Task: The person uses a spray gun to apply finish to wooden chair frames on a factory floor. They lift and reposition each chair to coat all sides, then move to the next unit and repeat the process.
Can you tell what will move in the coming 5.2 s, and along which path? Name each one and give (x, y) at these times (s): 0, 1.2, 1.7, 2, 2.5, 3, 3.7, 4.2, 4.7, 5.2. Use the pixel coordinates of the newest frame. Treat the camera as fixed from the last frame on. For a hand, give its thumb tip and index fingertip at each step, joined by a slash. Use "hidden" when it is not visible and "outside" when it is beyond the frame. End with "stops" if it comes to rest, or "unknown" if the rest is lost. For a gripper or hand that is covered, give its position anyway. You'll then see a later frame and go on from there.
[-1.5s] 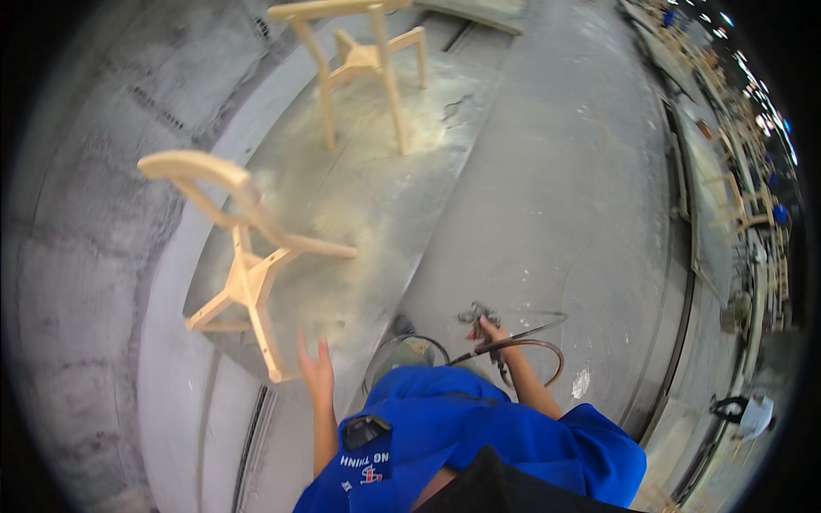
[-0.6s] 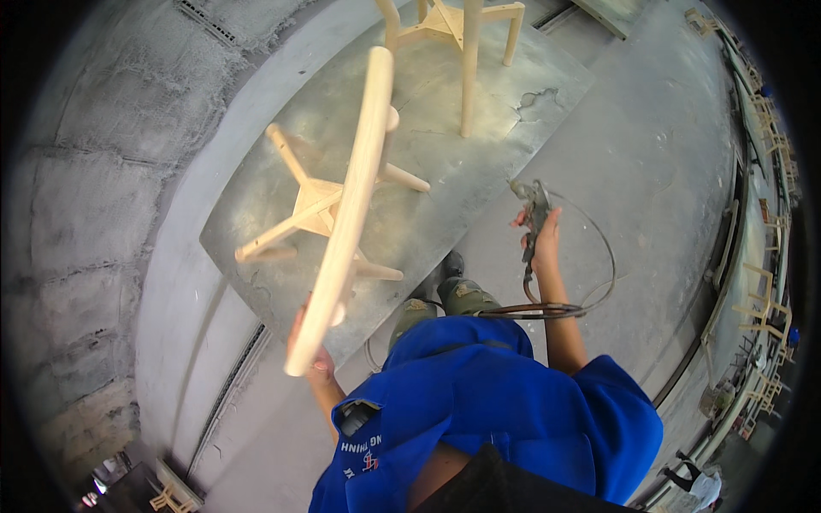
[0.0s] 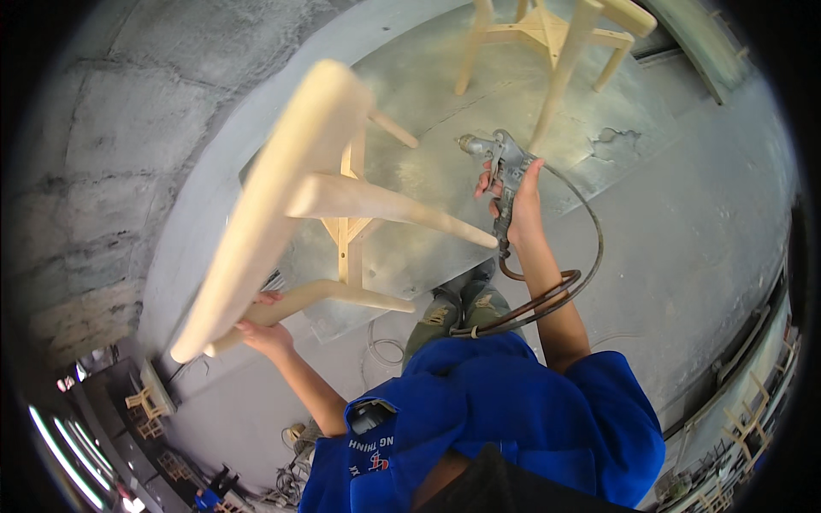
wooden chair frame: (346, 212) (273, 137) (256, 136) (255, 131) (251, 134) (246, 137) (248, 148) (252, 161) (253, 169) (259, 174)
metal spray gun with hose: (505, 164) (341, 206) (360, 232) (310, 212) (332, 161) (319, 177) (288, 199) (163, 207) (114, 232) (84, 153)
left hand: (238, 327)/(245, 292) (324, 260)/(321, 264) (300, 245)/(301, 250) (295, 241)/(294, 245) (289, 239)/(288, 244) (286, 239)/(286, 245) (307, 261)/(306, 265) (320, 273)/(318, 276) (327, 275)/(324, 278) (332, 285)/(329, 286)
right hand: (540, 156)/(488, 168) (353, 195)/(338, 214) (370, 221)/(359, 238) (321, 217)/(310, 222) (324, 175)/(337, 166) (319, 196)/(322, 182) (284, 222)/(302, 204) (167, 243)/(187, 197) (122, 273)/(135, 216) (58, 156)/(106, 145)

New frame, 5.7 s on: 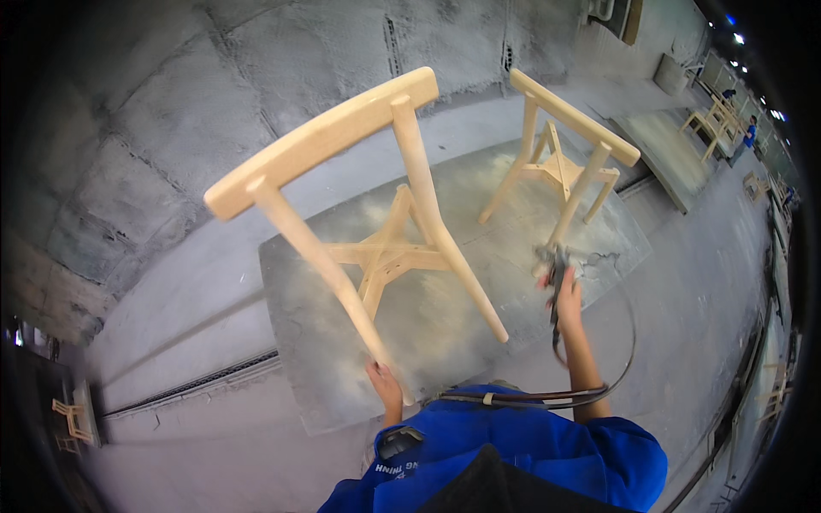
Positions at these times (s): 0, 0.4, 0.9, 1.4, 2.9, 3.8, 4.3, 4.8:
wooden chair frame: (385, 254) (420, 275) (418, 280) (418, 280) (418, 280) (418, 280) (418, 280) (402, 319)
metal spray gun with hose: (555, 265) (586, 341) (640, 328) (563, 355) (436, 406) (439, 475) (561, 475) (489, 456)
left hand: (382, 362)/(369, 356) (392, 341)/(372, 333) (442, 433)/(441, 432) (416, 482)/(419, 490) (313, 478)/(324, 488) (347, 447)/(360, 454) (315, 366)/(316, 337) (305, 429)/(307, 387)
right hand: (571, 264)/(548, 274) (610, 335)/(577, 343) (671, 325)/(624, 329) (590, 343)/(552, 353) (448, 396)/(431, 405) (433, 503)/(445, 473) (556, 491)/(541, 483) (491, 462)/(486, 449)

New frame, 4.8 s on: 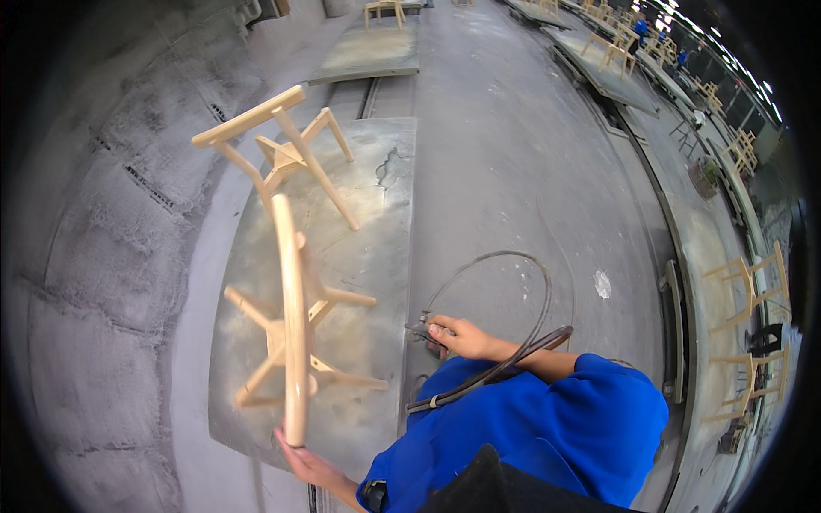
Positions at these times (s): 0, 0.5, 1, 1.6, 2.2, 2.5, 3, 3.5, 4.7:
wooden chair frame: (290, 339) (300, 318) (286, 312) stops
metal spray gun with hose: (427, 331) (425, 236) (426, 199) (422, 265) (400, 314) (384, 299) (395, 293) (381, 370) (351, 367)
left hand: (294, 448)/(273, 428) (337, 286)/(273, 278) (428, 328)/(428, 329) (466, 420)/(457, 421) (456, 446)/(444, 442) (456, 471)/(444, 459) (467, 478)/(449, 470) (488, 477)/(469, 467) (369, 467)/(363, 463)
right hand: (427, 330)/(424, 331) (432, 242)/(419, 229) (481, 209)/(424, 192) (425, 240)/(417, 266) (399, 321)/(392, 308) (395, 317)/(372, 291) (399, 292)/(392, 283) (381, 351)/(381, 375) (356, 357)/(350, 370)

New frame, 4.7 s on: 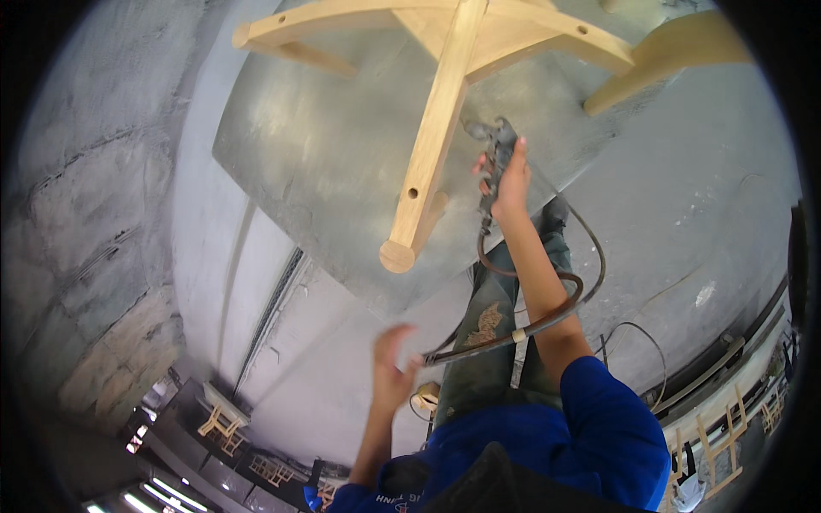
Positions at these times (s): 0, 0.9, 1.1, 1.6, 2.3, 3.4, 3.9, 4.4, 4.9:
wooden chair frame: (464, 28) (376, 188) (367, 174) outside outside stops
metal spray gun with hose: (499, 144) (591, 302) (610, 298) (772, 293) (713, 155) (637, 249) (570, 182) (461, 102) (505, 34)
left hand: (420, 351)/(411, 329) (443, 276)/(454, 258) (461, 280)/(465, 250) (468, 46)/(473, 54) (570, 405)/(557, 380) (634, 417)/(622, 389) (596, 386)/(590, 374) (531, 350)/(543, 350) (532, 356)/(531, 346)
right hand: (523, 138)/(492, 146) (591, 316)/(576, 306) (613, 307)/(597, 307) unknown

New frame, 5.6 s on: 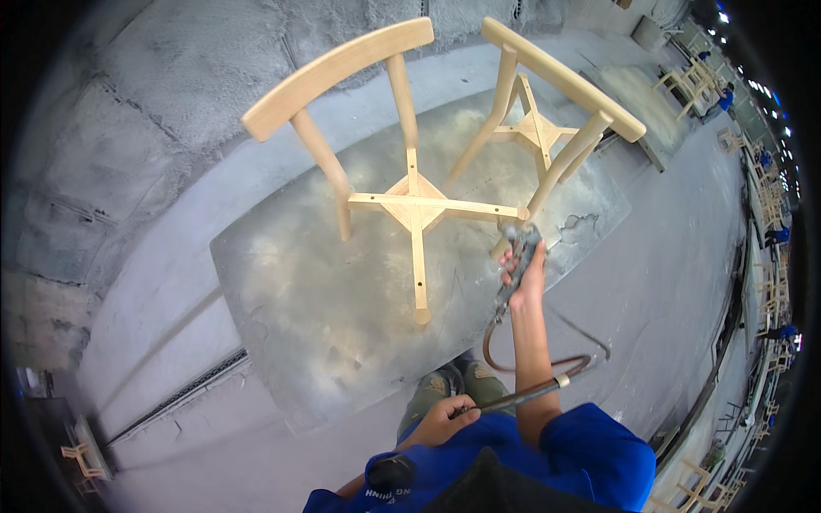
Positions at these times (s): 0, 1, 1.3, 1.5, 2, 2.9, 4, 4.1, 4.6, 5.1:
metal spray gun with hose: (521, 246) (434, 217) (384, 261) (339, 296) (243, 265) (457, 2) (495, 294) (485, 314) (497, 304) (402, 385)
left hand: (475, 415)/(475, 415) (449, 411)/(450, 411) (362, 446)/(368, 438) (310, 448)/(319, 443) (295, 454)/(317, 441) (316, 445)/(335, 418) (361, 474)/(371, 459) (371, 476)/(379, 461) (432, 504)/(436, 483) (293, 506)/(298, 487)
right hand: (546, 242)/(517, 244) (450, 204)/(429, 217) (380, 274)/(389, 265) (339, 304)/(348, 288) (253, 301)/(246, 256) (429, 4)/(452, 25) (494, 306)/(504, 292) (483, 321)/(493, 307) (499, 323)/(504, 301) (403, 397)/(411, 383)

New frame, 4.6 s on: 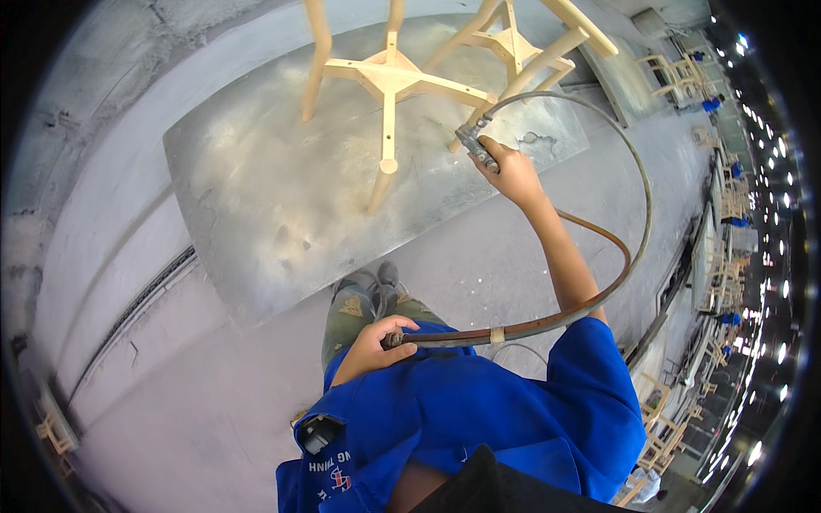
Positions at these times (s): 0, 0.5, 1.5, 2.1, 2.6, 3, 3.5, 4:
metal spray gun with hose: (475, 145) (368, 239) (303, 116) (274, 100) (460, 264) (586, 324) (567, 327) (619, 205)
left hand: (413, 347)/(413, 326) (256, 370)/(261, 349) (212, 364)/(218, 348) (235, 340)/(231, 329) (301, 354)/(304, 334) (471, 325)/(484, 298) (499, 272)/(502, 262) (555, 20)/outside
right hand: (476, 161)/(481, 144) (369, 251)/(377, 236) (300, 134)/(310, 115) (278, 121)/(286, 97) (457, 261)/(447, 251) (589, 326)/(579, 315) (571, 324)/(559, 322) (626, 211)/(610, 206)

